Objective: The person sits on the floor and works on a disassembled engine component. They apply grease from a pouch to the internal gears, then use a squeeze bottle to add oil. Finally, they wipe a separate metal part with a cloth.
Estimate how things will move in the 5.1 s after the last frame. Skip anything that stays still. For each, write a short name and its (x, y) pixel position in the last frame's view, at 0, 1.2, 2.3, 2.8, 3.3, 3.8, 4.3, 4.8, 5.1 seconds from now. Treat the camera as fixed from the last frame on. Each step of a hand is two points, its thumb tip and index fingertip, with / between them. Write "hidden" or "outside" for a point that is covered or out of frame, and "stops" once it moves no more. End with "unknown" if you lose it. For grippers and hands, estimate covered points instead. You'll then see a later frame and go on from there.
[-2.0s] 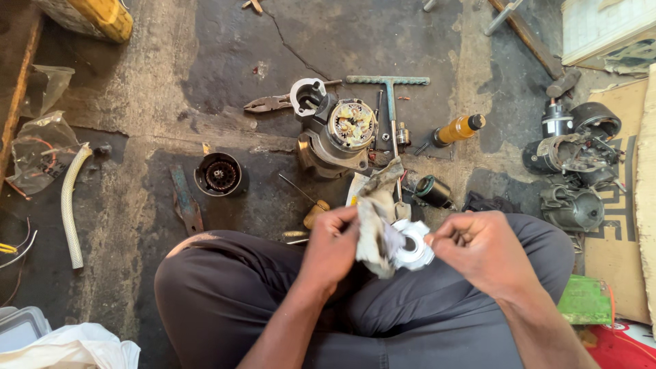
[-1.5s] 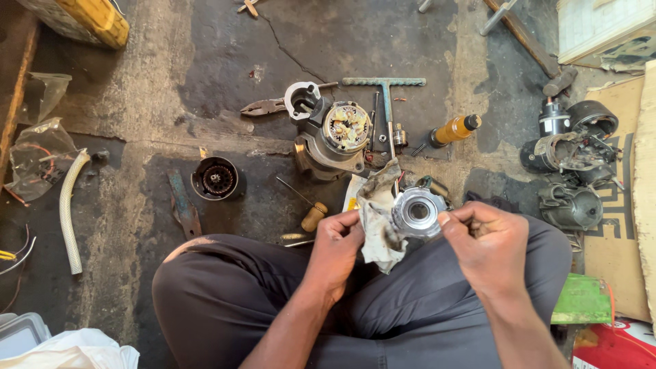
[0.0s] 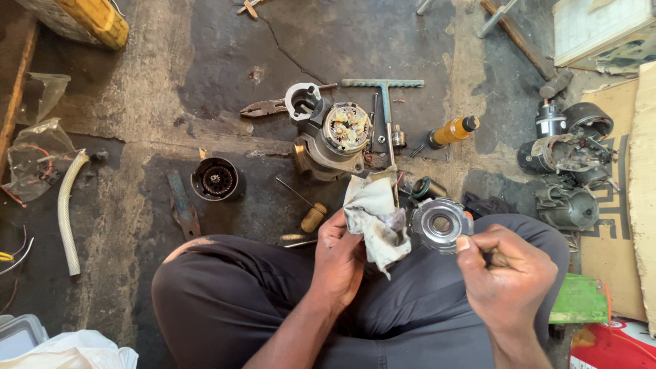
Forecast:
stained white cloth rag: (376, 221) (402, 237) (391, 232) (389, 230) (383, 227) (363, 220) (353, 210) (372, 231) (369, 222)
round metal disc with center hole: (441, 223) (430, 232) (432, 217) (425, 214) (425, 211) (458, 190) (438, 200) (422, 209) (415, 221)
left hand: (368, 226)/(375, 208) (390, 255)/(404, 231) (380, 241)/(395, 237) (382, 234)/(399, 220) (383, 234)/(400, 221) (345, 207)/(358, 201) (319, 208)/(350, 190) (377, 235)/(371, 215) (382, 230)/(377, 220)
right hand: (464, 240)/(468, 248) (452, 239)/(458, 247) (443, 229)/(459, 236) (432, 227)/(446, 237) (436, 218)/(447, 228) (480, 199)/(479, 209) (462, 209)/(462, 215) (444, 219)/(450, 228) (428, 238)/(440, 237)

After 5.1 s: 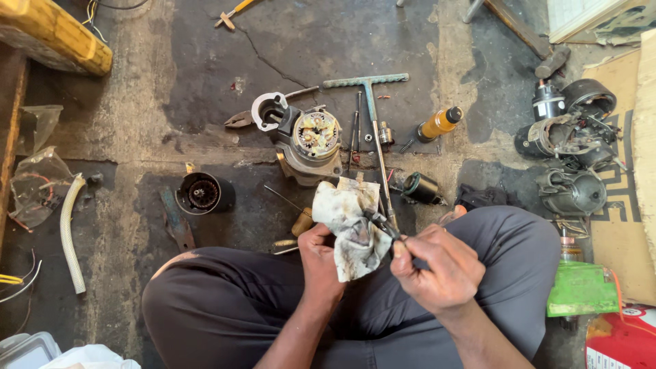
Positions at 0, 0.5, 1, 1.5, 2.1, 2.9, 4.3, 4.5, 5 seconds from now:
stained white cloth rag: (350, 225) (347, 227) (351, 233) (364, 246) (370, 240) (361, 240) (341, 238) (352, 246) (381, 257)
round metal disc with center hole: (383, 224) (374, 240) (401, 215) (398, 221) (389, 217) (401, 206) (394, 212) (387, 217) (392, 212)
left hand: (363, 232)/(358, 223) (364, 237)/(352, 214) (362, 238)/(352, 220) (372, 259)/(382, 251) (376, 251)/(387, 240) (365, 236)/(374, 235) (346, 230)/(349, 215) (356, 227)/(347, 231) (388, 247)/(381, 246)
right hand: (396, 241)/(410, 240) (383, 255)/(398, 249) (424, 223)/(431, 231) (417, 240)/(429, 237) (400, 236)/(414, 230) (420, 218)/(433, 220) (418, 218)/(419, 224) (410, 222)/(411, 230) (416, 217)/(417, 225)

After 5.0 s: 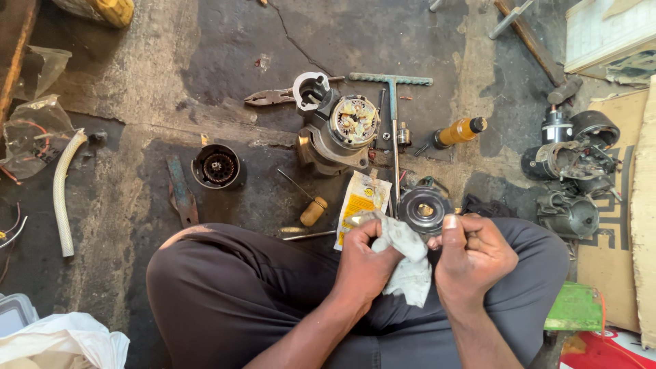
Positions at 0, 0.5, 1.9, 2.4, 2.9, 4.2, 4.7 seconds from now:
stained white cloth rag: (404, 254) (394, 236) (363, 245) (390, 245) (387, 260) (362, 244) (362, 244)
round metal disc with center hole: (424, 210) (408, 213) (408, 226) (402, 218) (418, 210) (320, 218) (323, 220)
left hand: (412, 245)/(405, 243) (395, 231)/(384, 231) (364, 218)/(375, 208) (390, 230)/(366, 247) (386, 245)/(361, 254) (271, 193)/(320, 187) (263, 197)/(325, 172)
right hand: (449, 218)/(447, 227) (430, 227)/(436, 233) (436, 229)/(435, 233) (424, 230)/(429, 230) (443, 219)/(441, 220) (374, 209)/(364, 216) (387, 215)/(393, 212)

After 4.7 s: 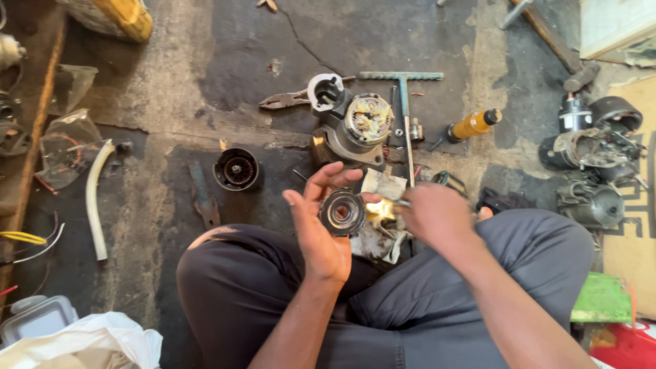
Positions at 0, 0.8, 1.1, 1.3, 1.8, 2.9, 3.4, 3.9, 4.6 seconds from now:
stained white cloth rag: (379, 234) (391, 253) (370, 218) (380, 219) (401, 243) (422, 248) (414, 244) (390, 236) (385, 232)
round metal disc with center hole: (341, 213) (362, 211) (361, 209) (361, 213) (359, 214) (444, 199) (447, 202) (417, 211) (399, 199)
left hand: (283, 194)/(341, 168) (317, 197)/(343, 164) (319, 196)/(342, 163) (316, 192)/(338, 163) (311, 190)/(337, 164) (302, 187)/(359, 151) (408, 234)/(409, 229) (402, 221)/(395, 203) (387, 208)/(378, 195)
right hand: (402, 209)/(407, 205) (412, 253)/(391, 240) (375, 258)/(363, 232) (389, 250)/(373, 224) (426, 232)/(413, 226) (475, 211)/(458, 212) (466, 217)/(461, 216) (429, 250)/(429, 231) (438, 215)/(436, 203)

